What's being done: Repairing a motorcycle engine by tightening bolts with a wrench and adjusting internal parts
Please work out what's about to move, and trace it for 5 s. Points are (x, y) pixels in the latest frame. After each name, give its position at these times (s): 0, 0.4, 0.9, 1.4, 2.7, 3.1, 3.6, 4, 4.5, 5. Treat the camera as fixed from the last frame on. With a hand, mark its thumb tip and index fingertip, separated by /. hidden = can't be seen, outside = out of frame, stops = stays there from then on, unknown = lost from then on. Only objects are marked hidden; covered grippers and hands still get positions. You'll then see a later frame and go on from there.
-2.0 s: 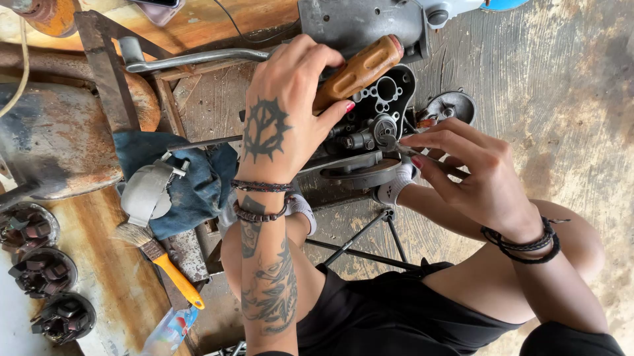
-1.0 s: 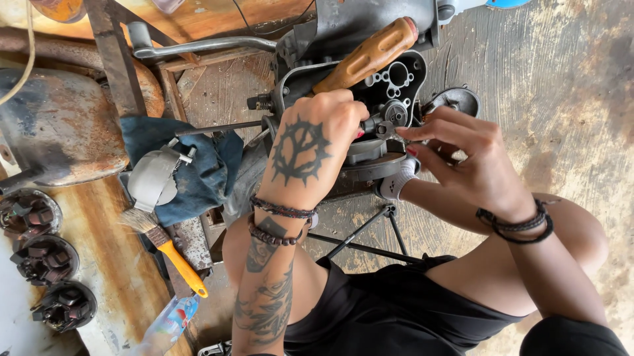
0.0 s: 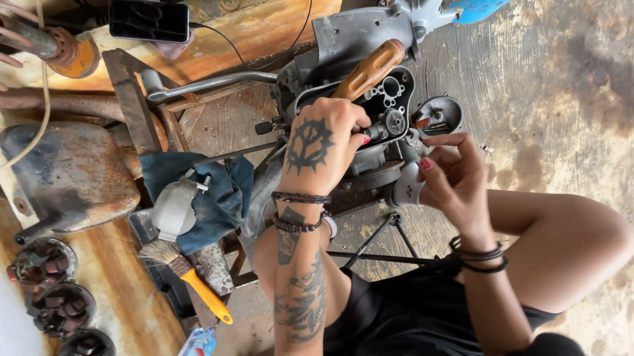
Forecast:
small silver combination wrench: (428, 166) (421, 153) (394, 173) (396, 176) (367, 172) (423, 166) (422, 151) (408, 159) (383, 175) (400, 171)
right hand: (422, 162)/(424, 140) (415, 142)/(409, 137) (394, 161)/(385, 165) (397, 164)/(384, 163) (371, 160)/(366, 167) (421, 163)/(414, 154) (417, 150)/(412, 144) (398, 163)/(395, 161) (378, 171)/(376, 173) (398, 165)/(390, 191)

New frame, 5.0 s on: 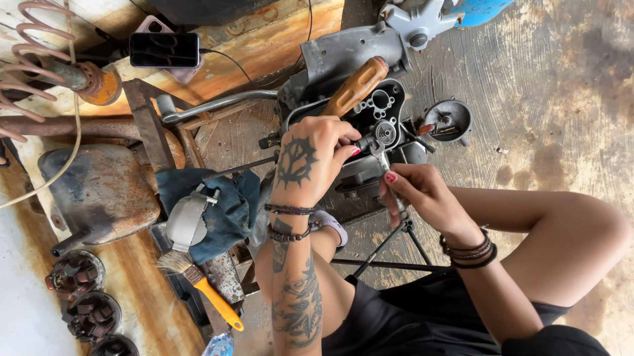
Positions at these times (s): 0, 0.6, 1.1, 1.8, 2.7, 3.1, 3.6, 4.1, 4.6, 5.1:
small silver combination wrench: (390, 181) (379, 186) (418, 149) (405, 163) (407, 185) (413, 142) (407, 158) (381, 185) (346, 186) (419, 161)
right hand: (388, 176)/(382, 200) (380, 192)/(356, 202) (415, 151)/(410, 145) (399, 162)/(401, 169) (397, 175)/(388, 172) (410, 141)/(415, 144) (396, 159)/(405, 168) (381, 171)/(378, 185) (361, 166)/(357, 177) (408, 158)/(406, 158)

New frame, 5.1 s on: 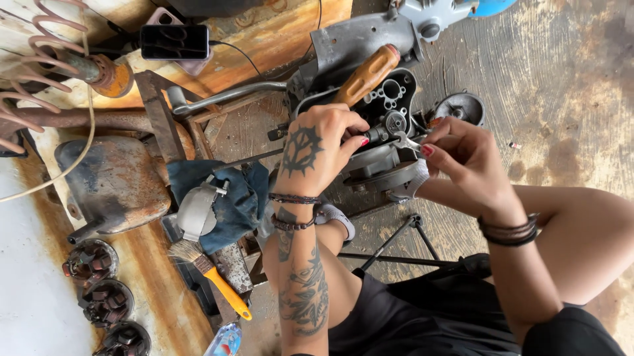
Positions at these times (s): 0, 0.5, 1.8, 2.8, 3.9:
small silver combination wrench: (429, 151) (419, 131) (365, 176) (419, 151) (431, 159)
right hand: (418, 149)/(416, 149) (417, 134)/(419, 138) (371, 164)/(369, 169) (408, 151)/(415, 148) (420, 151)/(419, 152)

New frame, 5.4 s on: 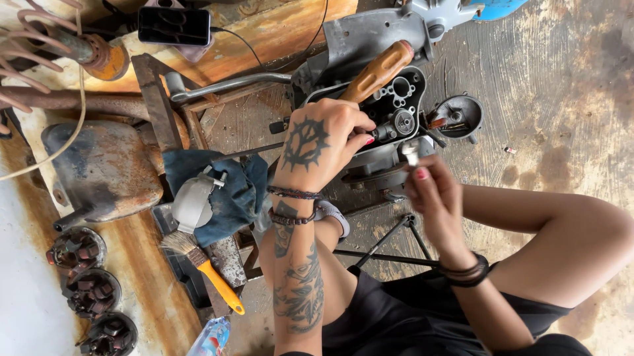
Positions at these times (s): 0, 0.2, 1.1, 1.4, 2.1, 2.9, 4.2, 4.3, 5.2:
small silver combination wrench: (420, 178) (431, 166) (424, 159) (388, 173) (449, 159) (426, 156) (434, 133) (435, 130) (373, 180)
left hand: (364, 135)/(368, 133) (365, 132)/(369, 132) (364, 127)/(363, 137) (365, 129)/(368, 131) (365, 132)/(369, 127) (371, 129)/(374, 126) (377, 123)/(373, 126) (377, 124)/(374, 126) (367, 121)/(355, 142)
right hand: (420, 173)/(408, 174) (427, 159)/(421, 156) (414, 155)/(417, 164) (386, 163)/(379, 170) (446, 150)/(432, 155) (419, 149)/(426, 159) (431, 134)/(428, 132) (429, 132)/(425, 131) (380, 165)/(372, 169)

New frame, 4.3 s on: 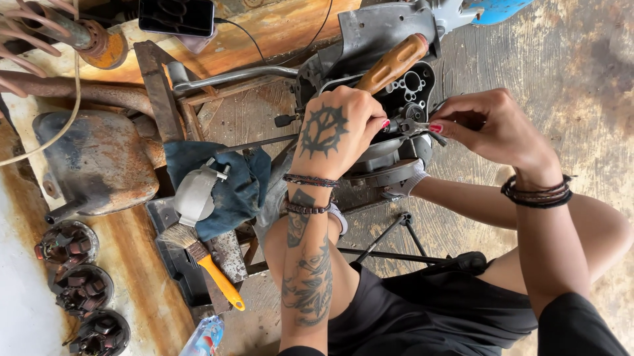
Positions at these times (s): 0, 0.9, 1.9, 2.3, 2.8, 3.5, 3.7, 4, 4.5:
small silver combination wrench: (442, 127) (380, 175) (433, 150) (381, 166) (445, 153) (435, 150) (417, 165) (373, 164) (445, 148)
left hand: (386, 119)/(382, 122) (378, 116)/(365, 136) (375, 108)/(361, 132) (376, 113)/(372, 131) (377, 119)/(382, 120) (377, 110)/(370, 130) (380, 110)/(370, 130) (382, 112)/(375, 129) (382, 113)/(372, 134)
right hand: (435, 128)/(431, 127) (387, 160)/(379, 165) (421, 149)/(429, 155) (388, 154)/(388, 162) (433, 142)/(433, 142) (423, 147)/(426, 155) (410, 152)/(411, 162) (382, 149)/(384, 159) (434, 140)/(436, 141)

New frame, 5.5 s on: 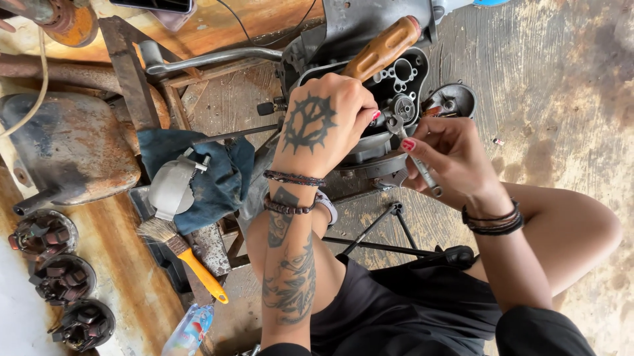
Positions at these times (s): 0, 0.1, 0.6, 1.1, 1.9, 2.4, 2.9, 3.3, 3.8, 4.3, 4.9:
small silver combination wrench: (415, 156) (406, 162) (362, 157) (351, 145) (353, 107) (355, 92) (355, 94) (373, 72) (439, 78) (435, 111) (383, 162)
left hand: (374, 106)/(370, 114) (374, 106)/(371, 113) (388, 164)/(353, 164) (340, 157)/(336, 152) (357, 94)/(347, 55) (325, 71)/(333, 56) (323, 71)/(325, 65) (322, 70)/(328, 54) (340, 83)/(345, 75) (349, 81)/(352, 76) (348, 85)/(352, 75)
right hand: (405, 147)/(412, 160) (398, 149)/(403, 163) (377, 144)/(372, 155) (373, 137)/(366, 147) (352, 112)/(349, 115) (353, 94)/(359, 102) (361, 95)/(360, 98) (376, 81)/(389, 91) (431, 74)/(441, 77) (436, 106)/(446, 111) (380, 165)/(373, 180)

